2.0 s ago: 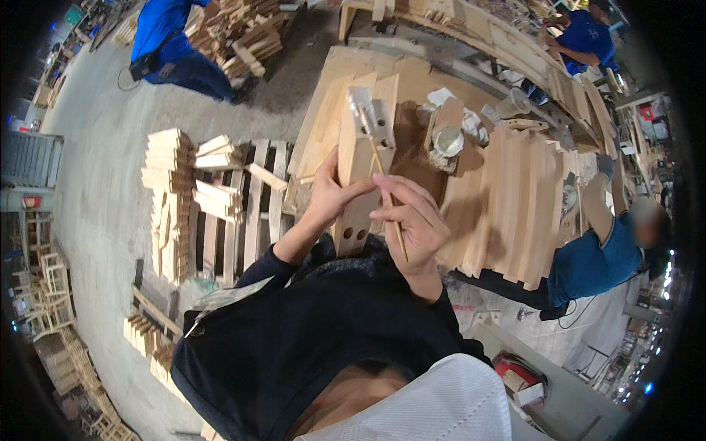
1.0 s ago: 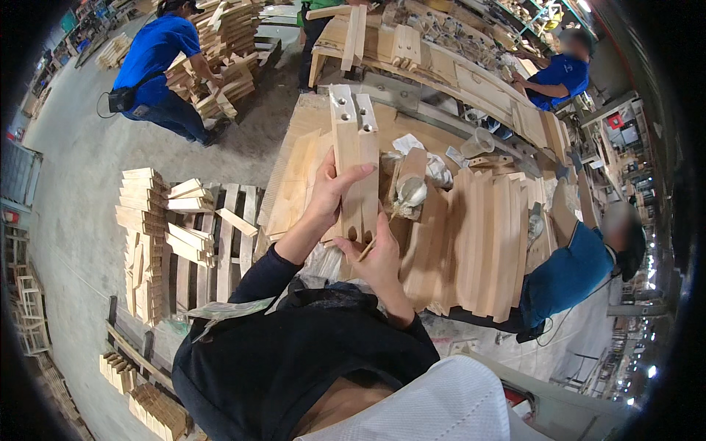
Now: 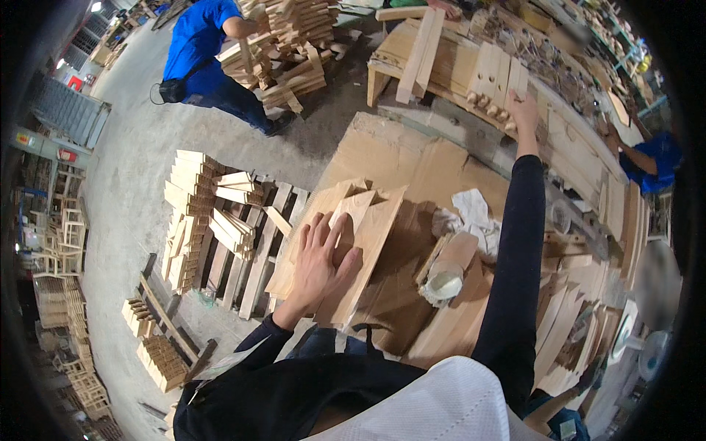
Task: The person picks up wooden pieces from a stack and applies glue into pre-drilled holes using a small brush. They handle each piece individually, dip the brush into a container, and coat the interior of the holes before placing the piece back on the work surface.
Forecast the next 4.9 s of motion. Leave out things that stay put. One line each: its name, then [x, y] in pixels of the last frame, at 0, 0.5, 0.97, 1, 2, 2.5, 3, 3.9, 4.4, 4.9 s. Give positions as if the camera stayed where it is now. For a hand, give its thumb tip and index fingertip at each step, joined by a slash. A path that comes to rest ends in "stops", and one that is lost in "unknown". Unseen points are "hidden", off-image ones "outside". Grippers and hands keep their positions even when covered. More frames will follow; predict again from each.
thin wooden glue brush: [446, 290] [474, 259] [505, 365] [506, 367] [515, 377] [511, 383] [518, 381] [516, 379] [510, 377] [521, 367]
left hand: [356, 251]/[342, 215] [357, 244]/[343, 208] [367, 250]/[347, 206] [367, 250]/[347, 206] [339, 257]/[327, 216] [341, 260]/[318, 215] [341, 260]/[318, 216] [339, 256]/[323, 215] [339, 252]/[332, 214] [356, 248]/[341, 208]
right hand: [510, 90]/[522, 94] [454, 262]/[455, 249] [492, 351]/[505, 344] [496, 352]/[509, 346] [508, 365]/[524, 358] [508, 371]/[522, 363] [507, 372]/[521, 363] [506, 369]/[521, 360] [509, 364]/[525, 356] [510, 358]/[527, 349]

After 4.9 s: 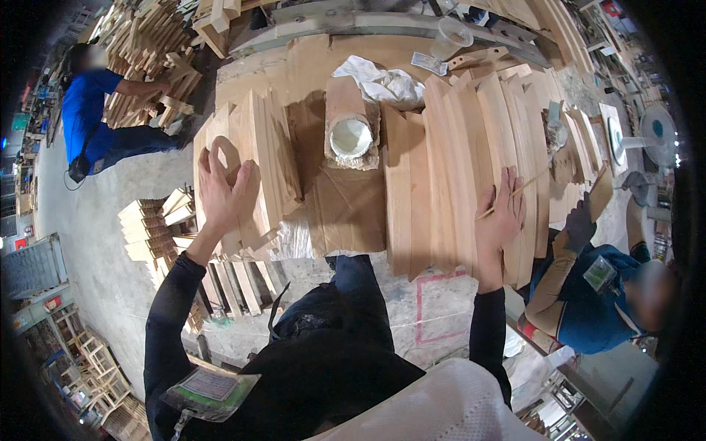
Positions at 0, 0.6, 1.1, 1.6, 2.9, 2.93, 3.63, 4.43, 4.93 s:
left hand: [248, 164]/[217, 141] [246, 170]/[214, 145] [243, 173]/[212, 147] [242, 172]/[213, 146] [240, 176]/[212, 150] [240, 176]/[212, 150] [241, 172]/[213, 147] stops

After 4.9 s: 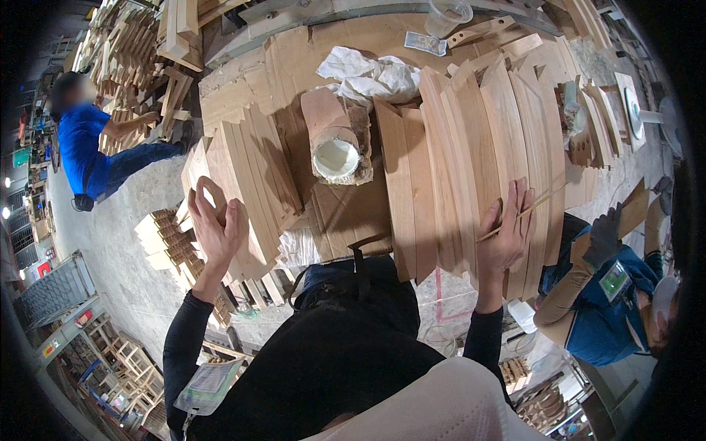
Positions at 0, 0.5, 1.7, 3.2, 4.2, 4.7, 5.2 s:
thin wooden glue brush: [521, 213] [521, 213] [522, 200] [536, 183] [381, 299] [347, 279] [322, 298]
pair of drilled wooden pieces: [507, 157] [507, 157] [507, 157] [507, 157] [353, 128] [272, 178] [264, 183]
left hand: [232, 201]/[201, 180] [232, 201]/[201, 180] [241, 191]/[204, 173] [245, 184]/[211, 166] [343, 311]/[338, 240] [246, 267]/[248, 239] [244, 281]/[242, 237]

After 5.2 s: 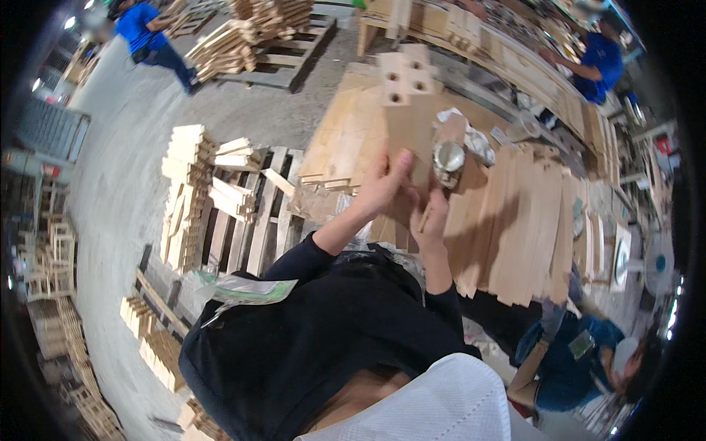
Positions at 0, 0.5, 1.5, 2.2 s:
thin wooden glue brush: [425, 218] [456, 218] [475, 169] [465, 186]
pair of drilled wooden pieces: [408, 138] [424, 156] [344, 167] [335, 163]
left hand: [411, 156]/[408, 141] [426, 192]/[413, 137] [374, 200]/[381, 165] [366, 195]/[371, 160]
right hand: [411, 188]/[427, 164] [453, 190]/[455, 162] [468, 164]/[470, 165] [466, 178]/[463, 177]

